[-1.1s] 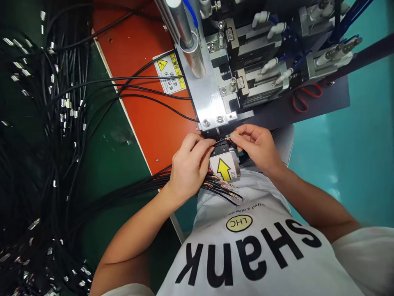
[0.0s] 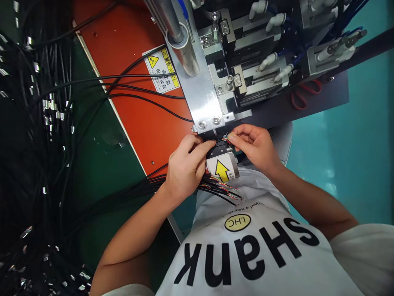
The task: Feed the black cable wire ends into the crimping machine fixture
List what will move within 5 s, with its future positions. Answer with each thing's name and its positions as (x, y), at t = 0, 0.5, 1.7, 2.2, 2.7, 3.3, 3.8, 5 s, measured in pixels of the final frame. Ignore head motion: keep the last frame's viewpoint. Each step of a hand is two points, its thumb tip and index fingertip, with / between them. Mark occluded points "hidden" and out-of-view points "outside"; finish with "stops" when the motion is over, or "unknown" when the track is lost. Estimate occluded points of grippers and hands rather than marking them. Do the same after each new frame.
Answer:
black cable with stripped wire ends: (160, 169) (159, 169) (160, 169) (161, 168) (161, 168) (161, 168) (160, 169) (148, 170)
left hand: (203, 152)/(215, 143) (204, 152)/(217, 143) (207, 152)/(218, 144) (206, 152)/(217, 144) (206, 153)/(218, 145) (206, 153)/(218, 144) (208, 154)/(219, 145) (185, 181)/(179, 159)
right hand: (227, 137)/(231, 140) (227, 137)/(230, 139) (228, 136)/(231, 139) (231, 137)/(230, 139) (229, 135)/(230, 137) (227, 134)/(228, 139) (235, 143)/(232, 145) (225, 135)/(229, 141)

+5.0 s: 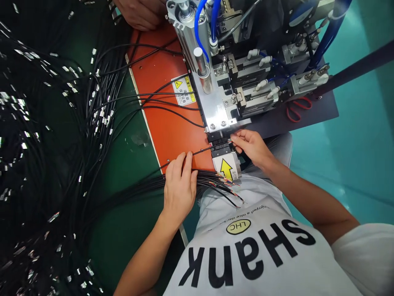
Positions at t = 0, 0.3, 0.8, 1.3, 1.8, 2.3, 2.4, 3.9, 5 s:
black cable with stripped wire ends: (164, 166) (162, 158) (145, 162) (117, 115) (155, 101) stops
black cable with stripped wire ends: hidden hidden hidden hidden (152, 176) (157, 181) (160, 178) (163, 176) (164, 173)
left hand: (195, 172)/(192, 153) (196, 172)/(193, 151) (163, 165)/(160, 145) (101, 149)/(106, 144) (156, 178)/(156, 178) (215, 161)/(221, 157) (218, 161)/(225, 157) (224, 157)/(224, 155) (220, 157)/(220, 155)
right hand: (229, 135)/(233, 142) (237, 132)/(235, 141) (251, 140)/(248, 141) unknown

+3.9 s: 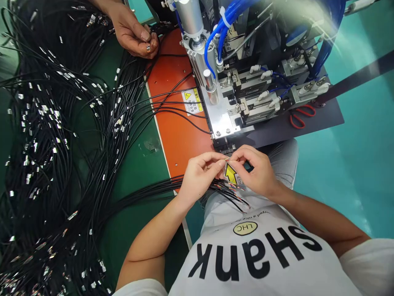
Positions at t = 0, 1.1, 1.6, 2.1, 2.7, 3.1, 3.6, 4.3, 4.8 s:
black cable with stripped wire ends: (174, 178) (174, 175) (174, 175) (174, 175) (175, 175) (176, 175) (173, 174) (179, 161) (179, 161)
left hand: (228, 162)/(228, 160) (225, 161)/(225, 160) (222, 159)/(223, 160) (221, 160)/(221, 161) (223, 160)/(220, 163) (223, 161)/(222, 163) (215, 164)/(219, 160) (214, 156)/(224, 149) (214, 155)/(223, 148)
right hand: (233, 162)/(233, 166) (228, 165)/(229, 167) (227, 164)/(228, 167) (227, 165)/(227, 168) (231, 161)/(224, 158) (227, 162)/(224, 161) (237, 151)/(238, 154) (235, 142)/(238, 146) (235, 143)/(238, 146)

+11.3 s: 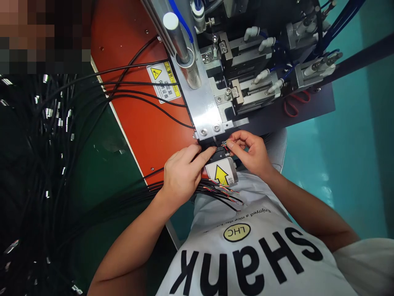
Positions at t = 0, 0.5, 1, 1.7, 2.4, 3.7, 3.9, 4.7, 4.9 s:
right hand: (227, 142)/(229, 145) (236, 145)/(231, 142) (236, 156)/(228, 144) (231, 142)/(230, 144) (230, 140)/(230, 144) (228, 141)/(231, 143) (233, 141)/(233, 144) (238, 148)/(231, 140) (232, 142)/(231, 145)

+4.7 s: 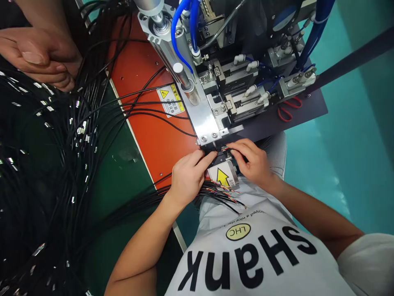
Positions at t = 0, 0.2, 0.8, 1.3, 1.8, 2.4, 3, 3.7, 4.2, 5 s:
black cable with stripped wire ends: (163, 178) (163, 177) (162, 179) (161, 177) (162, 171) (136, 178) (138, 99) stops
black cable with stripped wire ends: hidden hidden hidden hidden hidden hidden hidden (167, 192) (147, 188) (154, 185)
left hand: (205, 163)/(216, 154) (204, 163)/(215, 154) (205, 163)/(211, 156) (193, 184)/(188, 165) (195, 183)/(190, 162) (91, 223)/(95, 219) (128, 172)/(127, 160) (178, 201)/(183, 191) (201, 179)/(209, 168) (214, 176)/(214, 176)
right hand: (234, 151)/(229, 145) (229, 147)/(229, 149) (223, 146)/(227, 150) (221, 148)/(227, 152) (241, 140)/(234, 148) (251, 166)/(246, 162) (226, 199)/(216, 197) (226, 215)/(210, 208) (222, 174)/(222, 173) (230, 176)/(220, 165)

